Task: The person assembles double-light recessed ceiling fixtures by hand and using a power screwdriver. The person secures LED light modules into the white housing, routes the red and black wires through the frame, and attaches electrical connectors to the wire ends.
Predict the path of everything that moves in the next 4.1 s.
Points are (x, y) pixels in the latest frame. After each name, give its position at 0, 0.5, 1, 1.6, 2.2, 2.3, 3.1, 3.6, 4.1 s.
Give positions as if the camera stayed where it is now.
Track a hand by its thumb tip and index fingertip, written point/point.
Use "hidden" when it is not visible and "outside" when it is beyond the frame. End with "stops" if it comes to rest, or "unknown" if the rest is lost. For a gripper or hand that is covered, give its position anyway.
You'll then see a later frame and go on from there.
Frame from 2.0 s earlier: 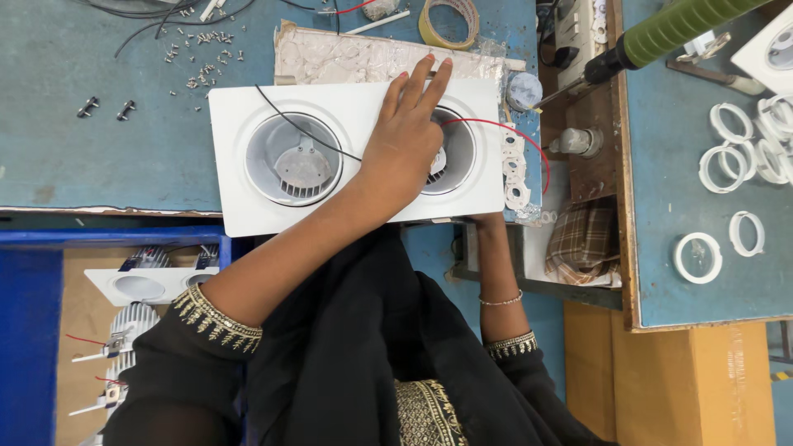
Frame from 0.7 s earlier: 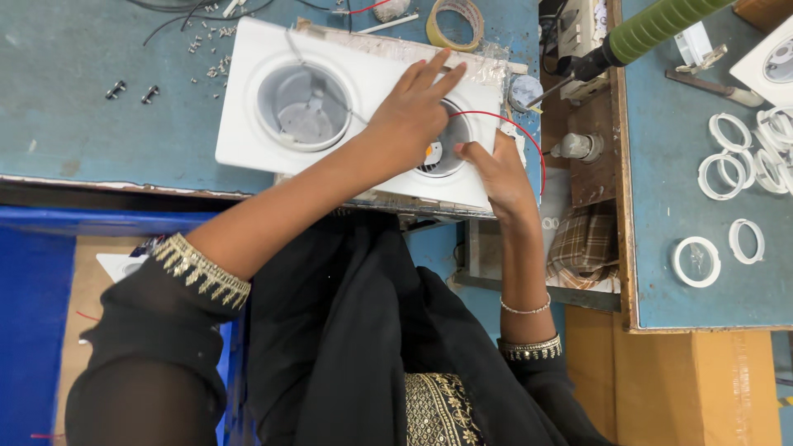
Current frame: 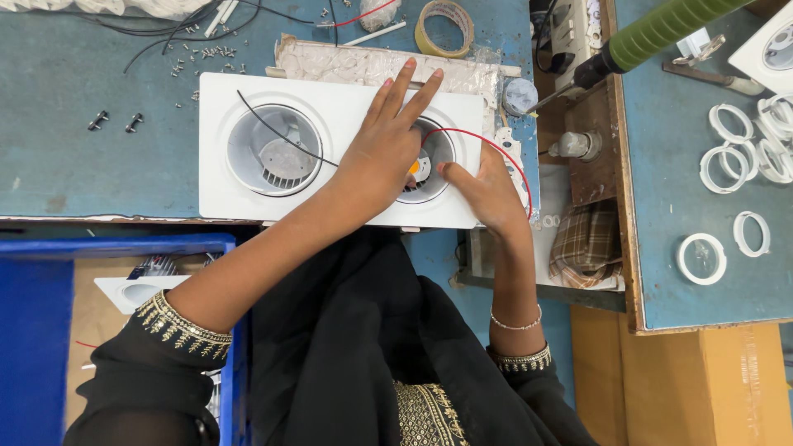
left hand: (407, 171)/(401, 160) (408, 155)/(402, 156) (410, 157)/(404, 152) (412, 159)/(405, 158) (411, 159)/(405, 156) (413, 157)/(406, 155) (409, 153)/(412, 148) (409, 167)/(412, 154) (411, 153)/(414, 155)
right hand: (443, 169)/(443, 140) (444, 169)/(442, 139) (444, 167)/(442, 143) (443, 167)/(440, 143) (441, 162)/(436, 138) (442, 160)/(443, 153) outside outside outside

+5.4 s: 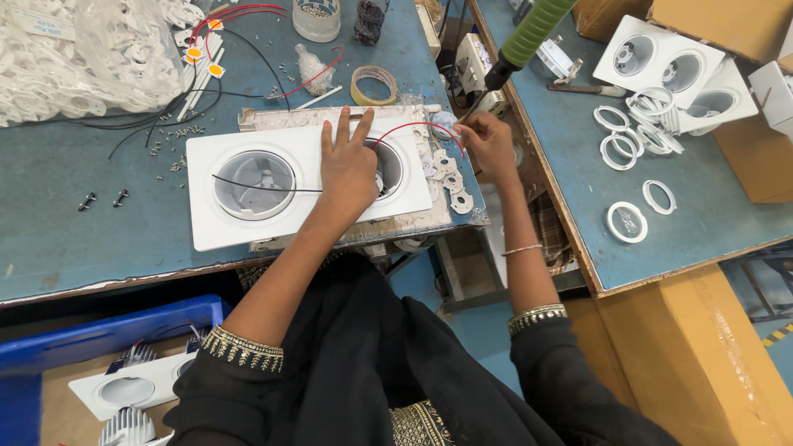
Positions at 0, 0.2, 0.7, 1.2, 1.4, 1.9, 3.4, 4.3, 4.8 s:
white double-light fixture housing: (310, 177) (310, 177) (310, 177) (310, 177) (310, 177) (310, 177) (314, 169) (323, 162) (323, 162)
green power screwdriver: (530, 33) (533, 43) (527, 51) (608, 91) (589, 93) (465, 48) (497, 51) (557, 27) (510, 53)
left hand: (359, 179)/(362, 177) (360, 180)/(361, 177) (360, 179)/(361, 178) (362, 176)/(364, 175) (364, 174)/(366, 175) (367, 173)/(370, 177) (367, 175)/(363, 166) (294, 73)/(296, 72) (282, 79)/(276, 70)
right hand: (456, 129)/(458, 130) (460, 137)/(462, 134) (575, 41)/(542, 26) (710, 47)/(594, 67) (699, 48)/(583, 55) (524, 30)/(442, 37) (587, 31)/(487, 33) (603, 44)/(514, 40) (592, 55)/(502, 39)

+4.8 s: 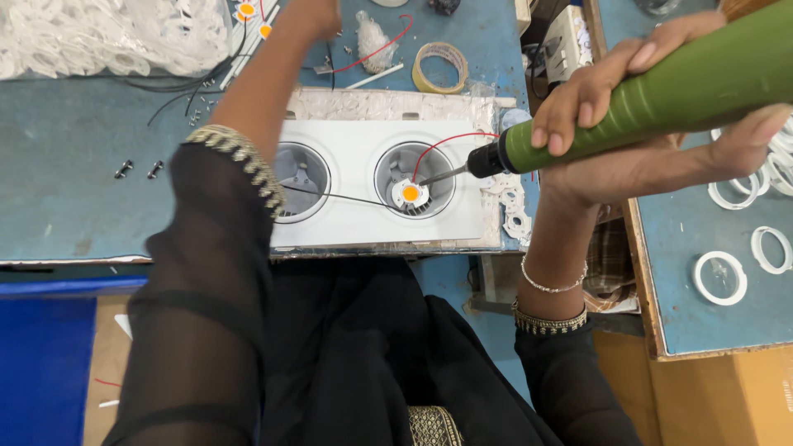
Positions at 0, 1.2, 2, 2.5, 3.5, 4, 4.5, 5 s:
green power screwdriver: (644, 102) (669, 129) (624, 98) (598, 135) (552, 131) (509, 109) (473, 97) (476, 101)
left hand: (338, 41)/(333, 28) (404, 220)/(391, 207) (383, 188)/(404, 182) (384, 208)/(395, 205) (394, 211)/(386, 221) (393, 209)/(384, 218) (397, 201)/(390, 194) (378, 189)/(395, 172)
right hand: outside/(638, 78) outside/(670, 114) outside/(610, 71) (740, 169)/(599, 100) (675, 161)/(529, 105) (564, 141)/(464, 104) (481, 118)/(420, 100) (469, 134)/(415, 102)

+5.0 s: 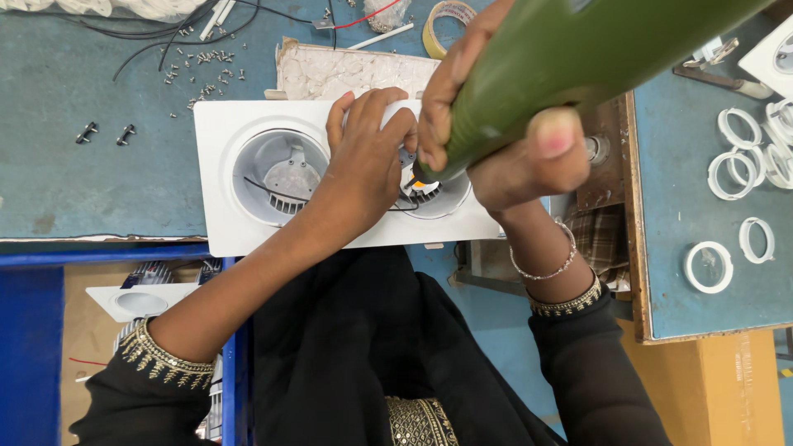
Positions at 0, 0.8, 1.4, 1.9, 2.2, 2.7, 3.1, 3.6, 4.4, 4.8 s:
white double-light fixture housing: (349, 176) (349, 176) (349, 176) (349, 176) (349, 176) (349, 176) (359, 192) (364, 183) (439, 164) (388, 179)
green power screwdriver: (539, 68) (668, 120) (718, 157) (685, 165) outside outside outside stops
left hand: (390, 157)/(411, 139) (393, 153)/(408, 150) (394, 154)/(408, 153) (402, 142)/(414, 135) (373, 353)/(396, 304) outside outside outside (384, 200)/(377, 159) (333, 206)/(327, 160)
right hand: (566, 121)/(469, 62) (722, 112)/(580, 57) (716, 171)/(564, 96) (792, 119)/(593, 50) outside outside (480, 172)/(472, 168) (476, 174)/(468, 173) (549, 182)/(538, 189) (496, 163)/(488, 169)

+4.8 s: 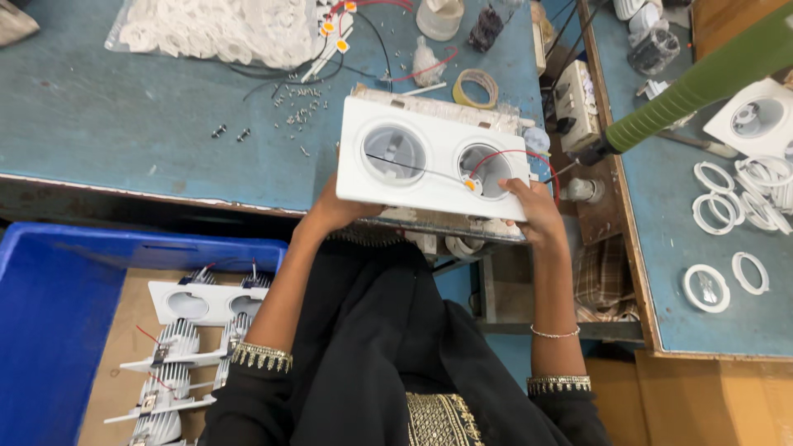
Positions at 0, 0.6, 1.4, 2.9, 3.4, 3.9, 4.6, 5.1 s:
white double-light fixture housing: (436, 160) (468, 145) stops
LED module with red and black wires: (342, 46) (342, 46) (251, 163) (387, 294) (390, 295) (463, 299) (528, 223) (533, 208)
thin white applicator stick: hidden hidden hidden hidden hidden hidden (543, 137) (569, 208)
left hand: (385, 205)/(385, 170) (382, 80)/(384, 57) (271, 162)/(274, 157) (387, 294)/(393, 286) (389, 294)/(393, 288) (464, 291)/(470, 290) (523, 222)/(527, 216) (527, 208)/(530, 198)
right hand: (504, 181)/(498, 188) (586, 192)/(574, 185) (568, 163)/(567, 159) (557, 140)/(551, 140) (554, 138)/(556, 139) (550, 141)/(545, 143) (556, 143)/(552, 140) (585, 215)/(580, 211)

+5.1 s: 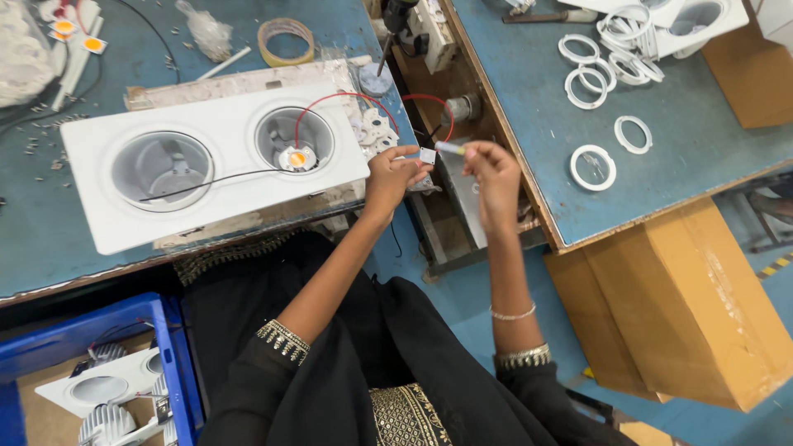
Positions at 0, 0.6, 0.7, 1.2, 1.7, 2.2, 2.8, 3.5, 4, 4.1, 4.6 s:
LED module with red and black wires: (428, 156) (433, 160) (433, 161) (435, 164) (436, 167) (435, 167) (432, 165) (384, 266) (326, 292) (308, 286) (76, 167)
thin white applicator stick: (451, 149) (445, 171) (444, 172) (454, 168) (451, 177) (450, 174) (451, 168) (404, 85) hidden hidden hidden
left hand: (416, 162)/(417, 149) (423, 165)/(422, 150) (424, 167)/(423, 149) (425, 170)/(421, 153) (425, 171)/(422, 153) (425, 172)/(418, 155) (421, 170)/(413, 155) (368, 266)/(373, 257) (303, 297)/(312, 278) (280, 292)/(293, 272) (39, 186)/(10, 141)
right hand: (469, 151)/(464, 148) (449, 183)/(450, 175) (447, 184)/(448, 177) (465, 181)/(465, 172) (466, 188)/(464, 178) (458, 190)/(459, 179) (462, 181)/(463, 171) (414, 84)/(409, 79) (437, 106)/(445, 111) (397, 134)/(419, 141) (188, 158)/(111, 144)

